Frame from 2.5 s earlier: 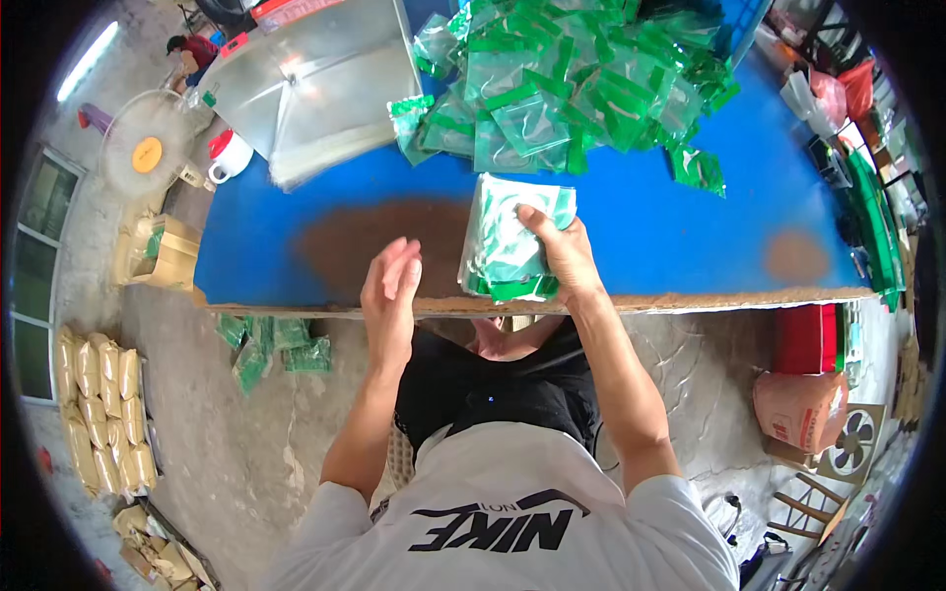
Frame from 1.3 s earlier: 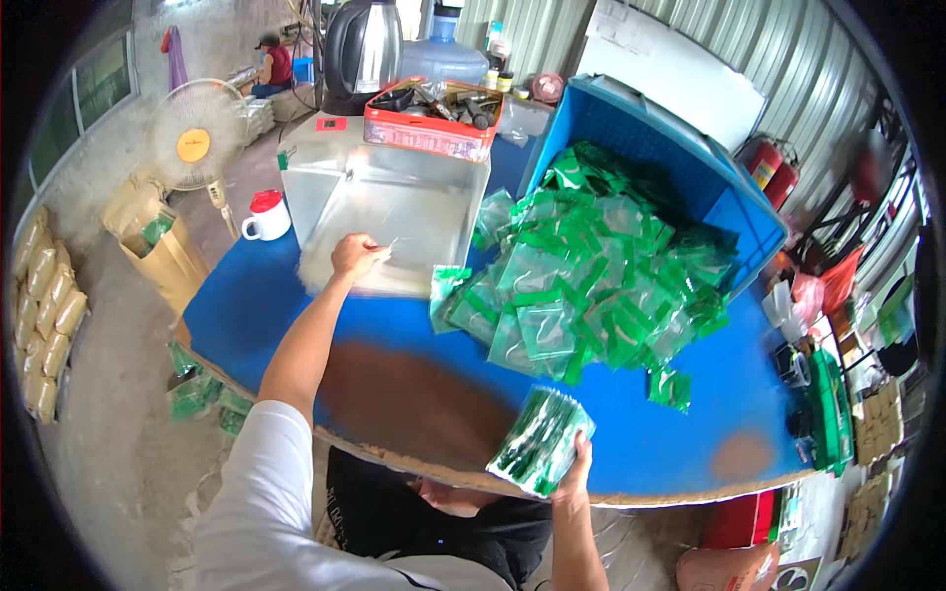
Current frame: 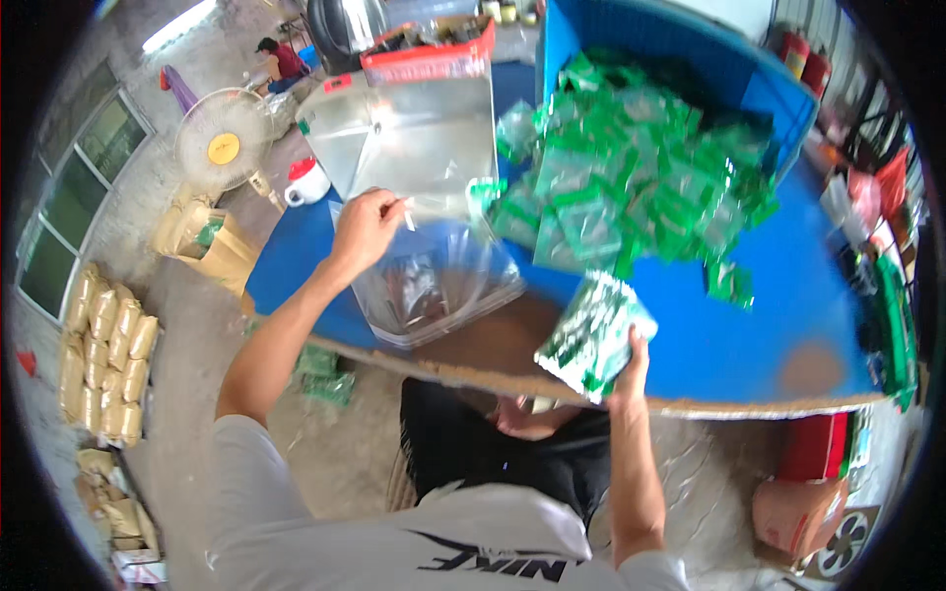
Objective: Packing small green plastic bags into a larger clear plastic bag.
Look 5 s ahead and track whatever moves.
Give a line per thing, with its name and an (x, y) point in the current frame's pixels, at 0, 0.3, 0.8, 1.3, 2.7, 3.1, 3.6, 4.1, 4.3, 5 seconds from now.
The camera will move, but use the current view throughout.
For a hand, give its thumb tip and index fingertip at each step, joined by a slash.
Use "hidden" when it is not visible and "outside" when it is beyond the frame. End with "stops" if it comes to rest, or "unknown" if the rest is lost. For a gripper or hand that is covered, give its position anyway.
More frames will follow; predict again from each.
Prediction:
stack of small green plastic bags: (594, 337) (572, 354) (518, 300) (565, 291) (623, 413) (607, 364) (599, 346) (578, 336) (562, 353) (576, 318)
large clear plastic bag: (433, 275) (438, 302) (549, 318) (573, 312) (628, 378) (608, 337) (620, 351) (616, 376) (610, 387) (602, 344)
large clear plastic bag: hidden hidden hidden (489, 351) (413, 207) (423, 178) stops
small green-topped plastic bag: (485, 204) (485, 204) (485, 204) (485, 204) (485, 204) (481, 194) (570, 213) hidden hidden hidden
left hand: (409, 202)/(391, 213) (451, 272)/(431, 288) (515, 336)/(505, 354) (498, 325)/(486, 288) (420, 213)/(406, 199) (473, 188)/(461, 183) (552, 176)/(532, 155) (661, 292)/(652, 284) (685, 311)/(676, 301) (506, 298)/(481, 275)
right hand: (632, 325)/(606, 314) (575, 337)/(576, 318) (519, 277)/(516, 274) (597, 271)/(581, 266) (650, 446)/(650, 424) (628, 351)/(624, 330) (616, 329)/(605, 314) (578, 313)/(574, 299) (542, 332)/(542, 328) (590, 291)/(578, 280)

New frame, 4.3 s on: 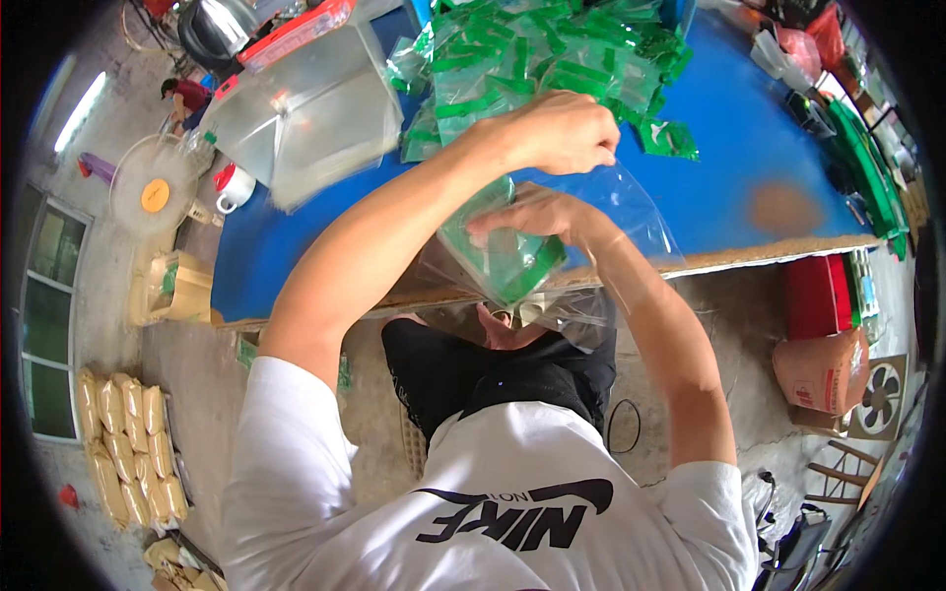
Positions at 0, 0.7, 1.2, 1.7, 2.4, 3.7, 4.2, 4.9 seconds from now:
stack of small green plastic bags: (503, 244) (503, 206) (480, 233) (477, 245) (480, 259) (432, 245) (386, 251) (379, 237)
large clear plastic bag: (541, 248) (534, 215) (522, 234) (515, 248) (520, 259) (472, 263) (412, 288) (400, 275)
left hand: (610, 160)/(600, 155) (429, 209)/(407, 201) (406, 192)/(454, 184) (399, 215)/(446, 214) (419, 242)/(454, 238) (387, 271)/(398, 262) (329, 266)/(342, 263) (404, 258)/(393, 216)
right hand: (471, 228)/(476, 227) (506, 173)/(500, 172) (483, 205)/(483, 199) (485, 204)/(476, 220) (495, 172)/(472, 203) (478, 217)/(471, 246) (429, 239)/(421, 266) (468, 391)/(446, 383)

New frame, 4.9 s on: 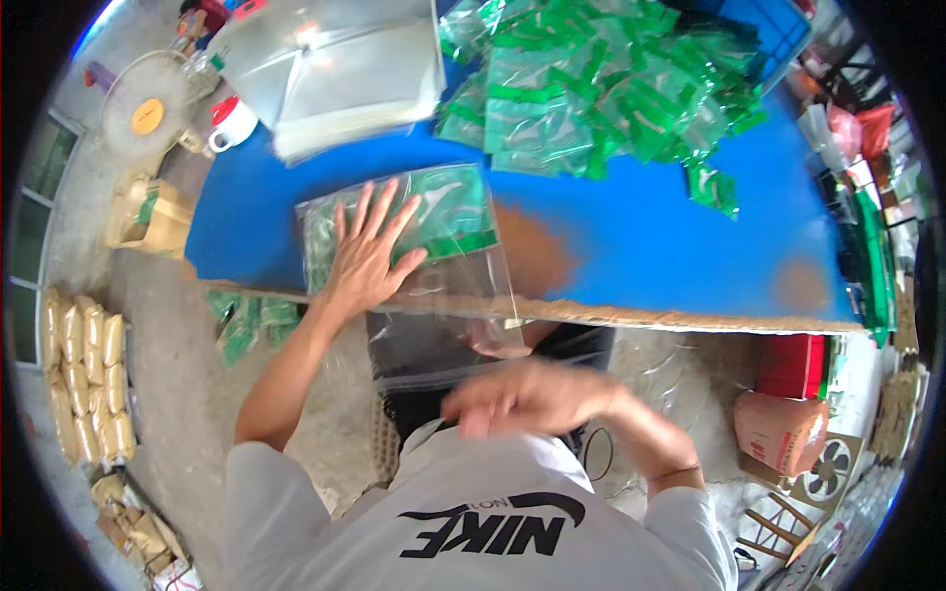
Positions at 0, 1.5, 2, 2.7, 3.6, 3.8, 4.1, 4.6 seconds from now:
stack of small green plastic bags: (399, 226) (288, 209) stops
large clear plastic bag: (412, 270) (296, 241) stops
second stack of small green plastic bags: hidden (460, 285) (453, 294) (430, 295) (434, 292) (422, 305) (418, 312) (421, 315)
left hand: (418, 249)/(414, 198) (465, 328)/(473, 323) (464, 319)/(466, 308) (444, 332)/(444, 312) (439, 334)/(438, 310) (430, 348)/(429, 321) (432, 341)/(438, 317) (418, 344)/(423, 322)
right hand: (480, 428)/(452, 411) (567, 261)/(583, 218) (509, 337)/(495, 306) (529, 174)/(543, 150) (516, 179)/(530, 150) (485, 265)/(505, 207) (472, 317)/(465, 270) (480, 229)/(484, 195)

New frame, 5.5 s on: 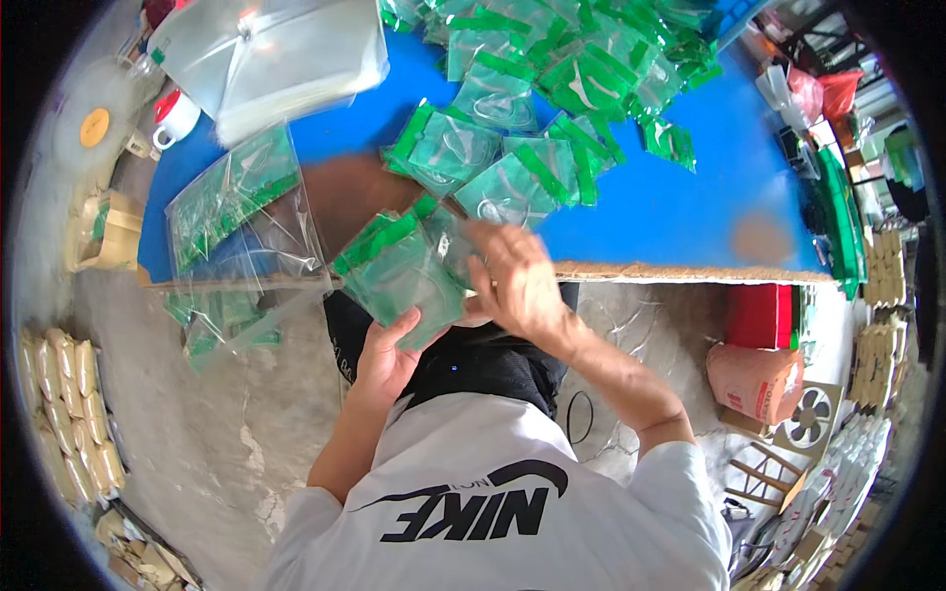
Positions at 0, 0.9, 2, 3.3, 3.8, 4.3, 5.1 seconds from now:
second stack of small green plastic bags: (402, 273) (412, 279) (422, 275) (386, 281) (403, 282) (409, 288) (363, 299)
left hand: (411, 311)/(416, 284) (415, 319)/(415, 292) (419, 319)/(437, 283) (398, 325)/(406, 283) (400, 326)/(391, 285) (429, 329)/(422, 298) (364, 343)/(368, 301)
right hand: (475, 268)/(480, 226) (478, 252)/(483, 230) (504, 254)/(489, 274) (518, 242)/(532, 232) (493, 215)/(506, 211) (460, 274)/(456, 261) (428, 243)/(422, 205)

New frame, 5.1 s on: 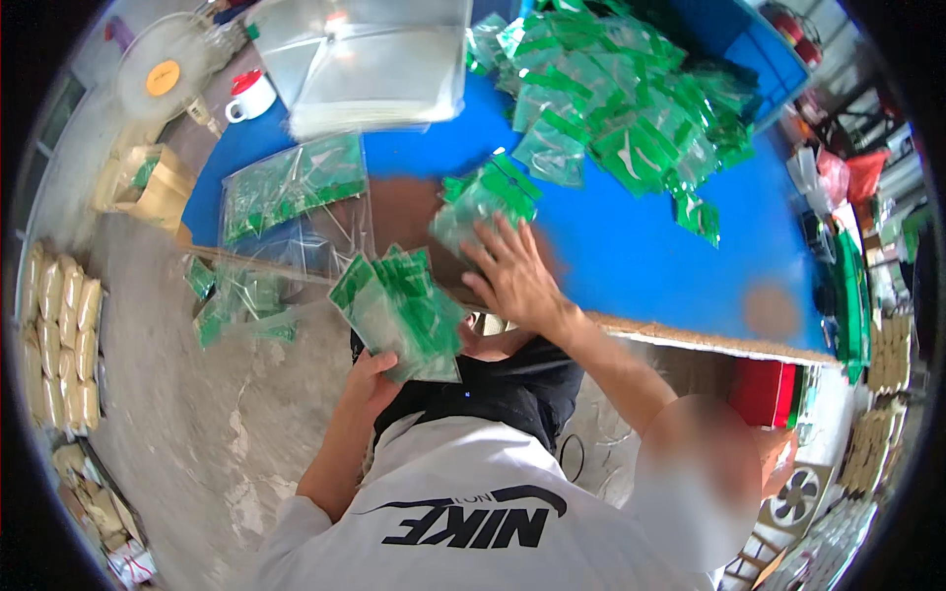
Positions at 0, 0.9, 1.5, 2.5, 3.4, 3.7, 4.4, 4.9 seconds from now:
second stack of small green plastic bags: (399, 312) (403, 286) (401, 302) (413, 293) (430, 305) (428, 305) (404, 300) (419, 289)
left hand: (393, 352)/(402, 315) (394, 335)/(416, 305) (417, 333)/(419, 307) (402, 339)/(406, 307) (424, 346)/(427, 313) (413, 348)/(429, 313) (381, 350)/(403, 318) (406, 334)/(429, 299)
right hand: (472, 273)/(473, 238) (479, 274)/(480, 276) (447, 304)/(454, 270) (510, 215)/(510, 195) (532, 196)/(549, 155) (510, 294)/(514, 253) (498, 296)/(508, 268) (509, 295)/(491, 302)

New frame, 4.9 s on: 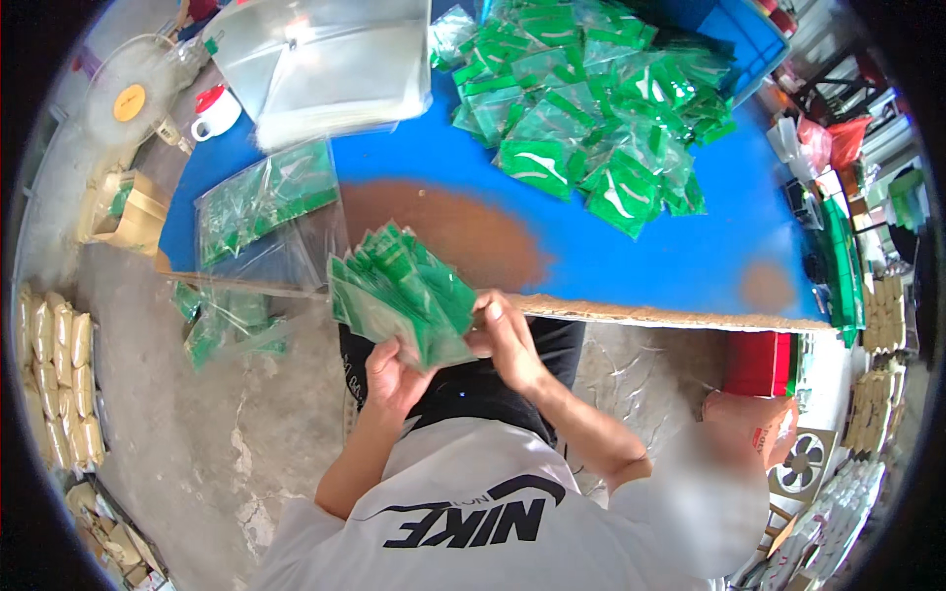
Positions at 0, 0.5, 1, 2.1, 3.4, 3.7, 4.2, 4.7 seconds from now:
second stack of small green plastic bags: (402, 295) (399, 313) (394, 312) (450, 203) (439, 211) (448, 233) (488, 320) (474, 332)
left hand: (394, 342)/(413, 304) (401, 345)/(394, 313) (396, 339)/(395, 310) (451, 280)/(442, 223) (452, 266)/(432, 196) (462, 295)/(452, 231) (466, 366)/(473, 294) (441, 321)/(449, 269)
right hand: (494, 293)/(476, 301) (516, 167)/(536, 147) (454, 322)/(419, 310) (462, 265)/(515, 155) (452, 274)/(475, 205) (462, 300)/(482, 226) (507, 323)/(457, 339) (478, 352)/(501, 272)

